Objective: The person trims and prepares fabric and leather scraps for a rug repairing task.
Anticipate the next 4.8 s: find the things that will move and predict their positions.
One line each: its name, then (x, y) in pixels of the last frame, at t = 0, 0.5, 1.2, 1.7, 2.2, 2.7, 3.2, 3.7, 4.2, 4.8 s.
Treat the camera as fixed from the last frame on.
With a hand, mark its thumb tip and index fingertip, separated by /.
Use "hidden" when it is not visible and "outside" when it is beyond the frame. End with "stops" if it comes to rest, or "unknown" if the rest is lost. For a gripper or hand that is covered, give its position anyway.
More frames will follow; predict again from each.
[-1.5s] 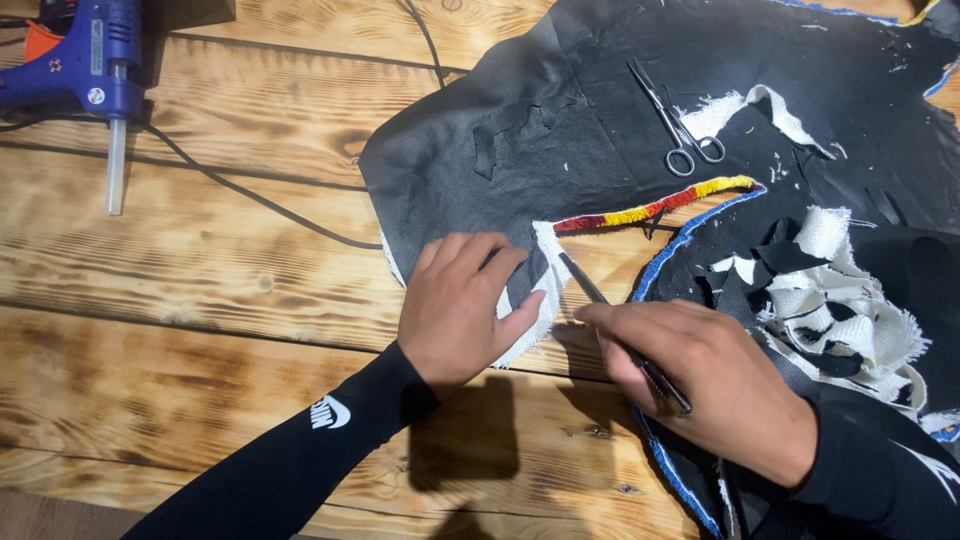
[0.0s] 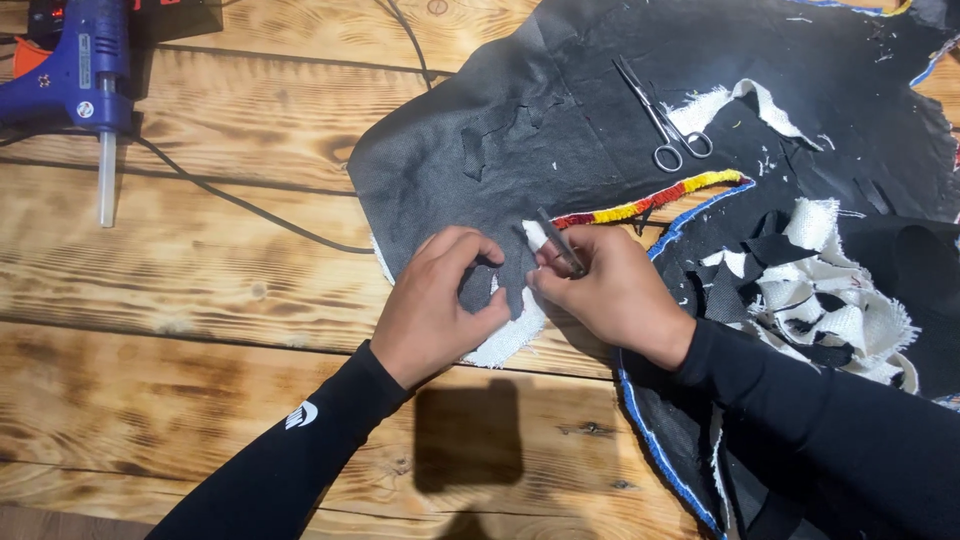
black-backed tufted rug: (696, 165) (701, 164) (715, 148) (708, 146) (706, 159) (722, 159) stops
slim metal craft knife: (559, 245) (576, 207) (561, 135) (567, 144) (658, 106) (705, 80) (721, 88) (735, 88) (720, 91) (727, 90)
left hand: (504, 297)/(492, 260) (502, 323)/(518, 243) (484, 179)/(474, 194) (484, 199)/(492, 196) (522, 362)/(524, 262) (529, 297)/(527, 226) (530, 308)/(532, 236) (527, 311)/(528, 275) (526, 310)/(534, 271) (546, 300)/(531, 248)
right hand: (532, 278)/(545, 270) (543, 231)/(550, 262) (530, 181)/(512, 169) (533, 172)/(521, 180) (667, 124)/(657, 91) (718, 103)/(717, 70) (729, 109)/(735, 76) (738, 108)/(742, 76) (722, 110)/(726, 78) (730, 108)/(741, 71)

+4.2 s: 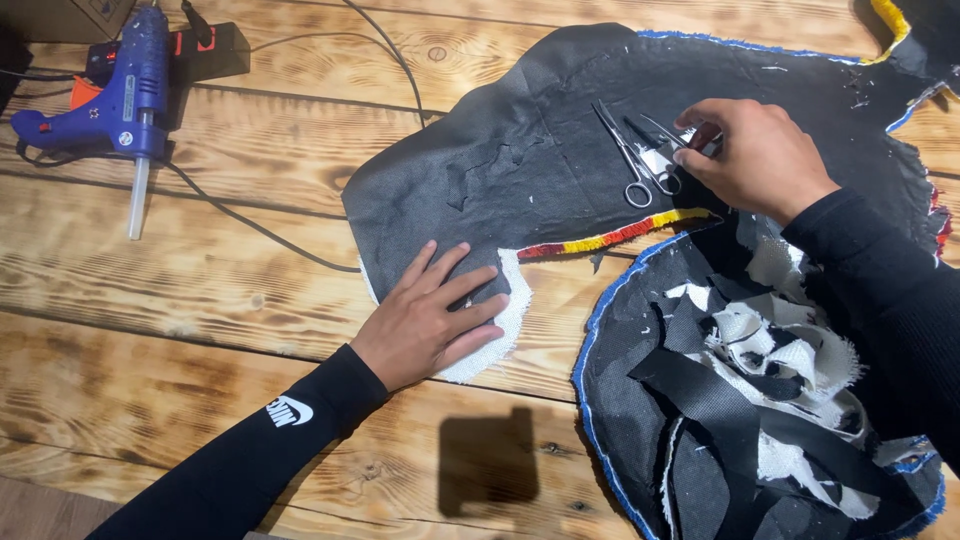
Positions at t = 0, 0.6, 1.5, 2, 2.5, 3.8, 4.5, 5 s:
black-backed tufted rug: (686, 201) (686, 201) (675, 196) (679, 194) (691, 195) (687, 210) (704, 197) (716, 191)
small steel scissors: (631, 158) (631, 158) (624, 169) (600, 272) (600, 309) (907, 147) (670, 388) (646, 409)
left hand: (493, 338)/(502, 301) (510, 328)/(497, 279) (507, 287)/(494, 253) (487, 280)/(522, 265) (513, 291)/(512, 286) (569, 338)/(573, 331) (564, 321)/(559, 319) (573, 327)/(569, 323)
right hand: (681, 157)/(684, 129) (688, 155)/(697, 123) (635, 202)/(654, 188) (622, 315)/(622, 334) (611, 379)/(635, 369) (914, 190)/(943, 173) (671, 459)/(698, 463) (647, 485)/(697, 497)

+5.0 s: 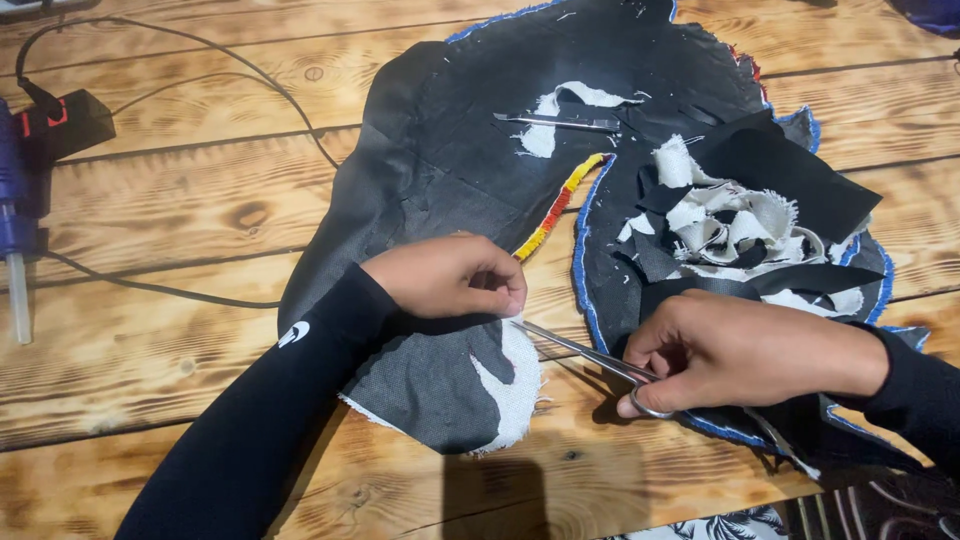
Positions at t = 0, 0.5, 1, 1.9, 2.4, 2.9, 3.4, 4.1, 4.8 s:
small steel scissors: (603, 360) (600, 357) (600, 354) (599, 353) (608, 363) (595, 377) (591, 376) stops
right hand: (623, 421)/(661, 413) (625, 409)/(672, 396) (639, 402)/(697, 387) (636, 399)/(658, 401) (659, 420)/(724, 399) (628, 440)/(650, 412) (622, 439)/(664, 436) (614, 433)/(624, 404) (597, 434)/(611, 422)

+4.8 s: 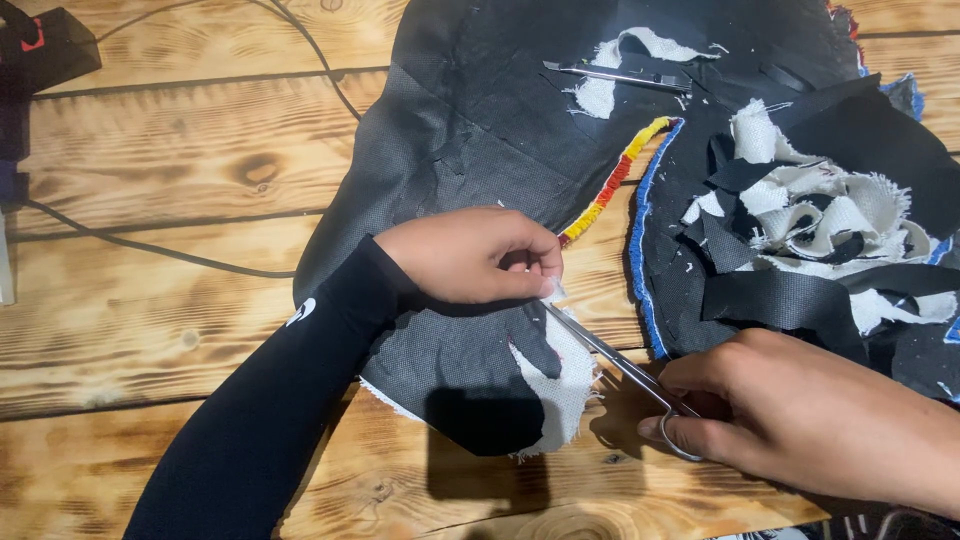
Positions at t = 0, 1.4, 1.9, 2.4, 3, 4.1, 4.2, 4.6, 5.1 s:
small steel scissors: (630, 370) (632, 368) (635, 377) (626, 369) (635, 356) stops
right hand: (643, 437)/(652, 420) (667, 432)/(668, 418) (664, 448)/(709, 456) (643, 436)/(668, 424) (668, 423)/(695, 405) (693, 408)/(706, 415) (686, 407)/(703, 416) (680, 408)/(746, 387) (675, 403)/(716, 403)

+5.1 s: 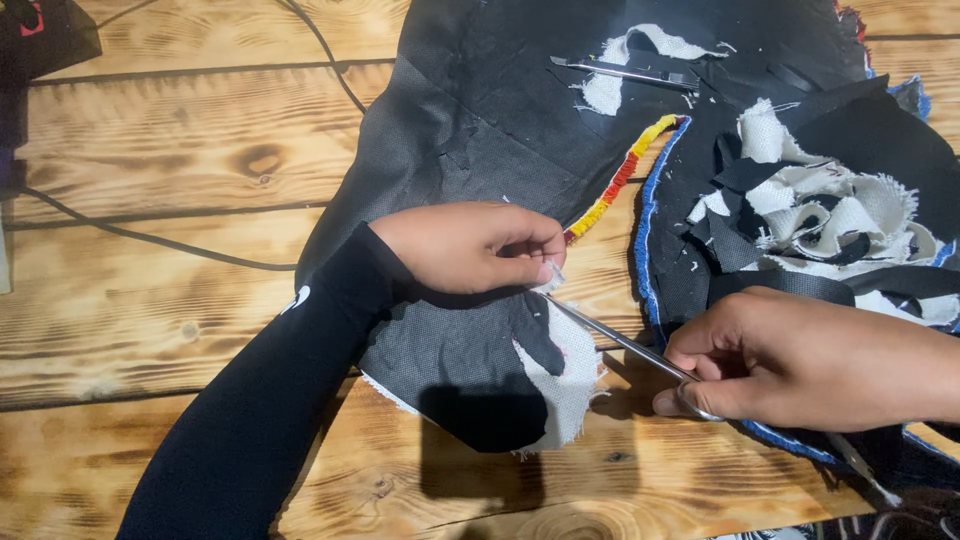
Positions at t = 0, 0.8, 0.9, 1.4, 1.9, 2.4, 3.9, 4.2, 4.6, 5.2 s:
small steel scissors: (638, 349) (635, 343) (638, 342) (622, 358) (625, 360) (621, 349) (620, 336) stops
left hand: (552, 281)/(545, 279) (551, 276)/(545, 276) (552, 276)/(545, 276) (509, 313)/(511, 306) (509, 323)/(512, 315) (511, 321)/(519, 313) (517, 315)/(525, 305) (522, 311)/(528, 301) (522, 298)/(530, 289) (524, 310)/(530, 300)
right hand: (681, 404)/(722, 404) (677, 400)/(734, 390) (680, 398)/(717, 403) (678, 432)/(666, 389) (681, 434)/(699, 413) (682, 415)/(696, 391) (717, 405)/(687, 370) (718, 410)/(711, 387) (771, 443)/(737, 417) (701, 408)/(714, 393)

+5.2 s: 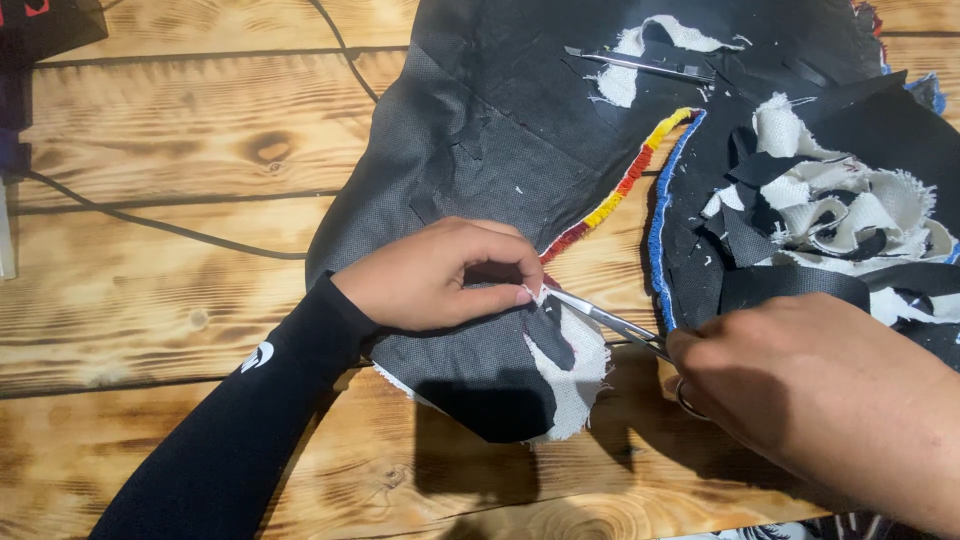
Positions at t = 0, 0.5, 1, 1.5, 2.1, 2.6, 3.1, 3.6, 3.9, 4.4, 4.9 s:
small steel scissors: (626, 330) (623, 326) (621, 330) (622, 324) (621, 322) (621, 325) (614, 322) (618, 326) (611, 320) (612, 328) (608, 321)
left hand: (527, 301)/(533, 291) (524, 301)/(532, 292) (520, 297)/(529, 287) (525, 294)/(531, 286) (522, 292)/(528, 286) (518, 290)/(528, 283) (518, 287)/(527, 281) (517, 283)/(525, 279) (516, 283)/(527, 279) (515, 278)/(513, 277) (514, 278)/(517, 275)
right hand: (701, 401)/(715, 386) (725, 411)/(727, 384) (681, 404)/(727, 390) (706, 415)/(737, 392) (732, 417)/(723, 385) (704, 409)/(731, 387) (729, 427)/(717, 388) (687, 408)/(720, 387) (704, 418)/(719, 397) (689, 416)/(725, 394) (692, 422)/(713, 394)

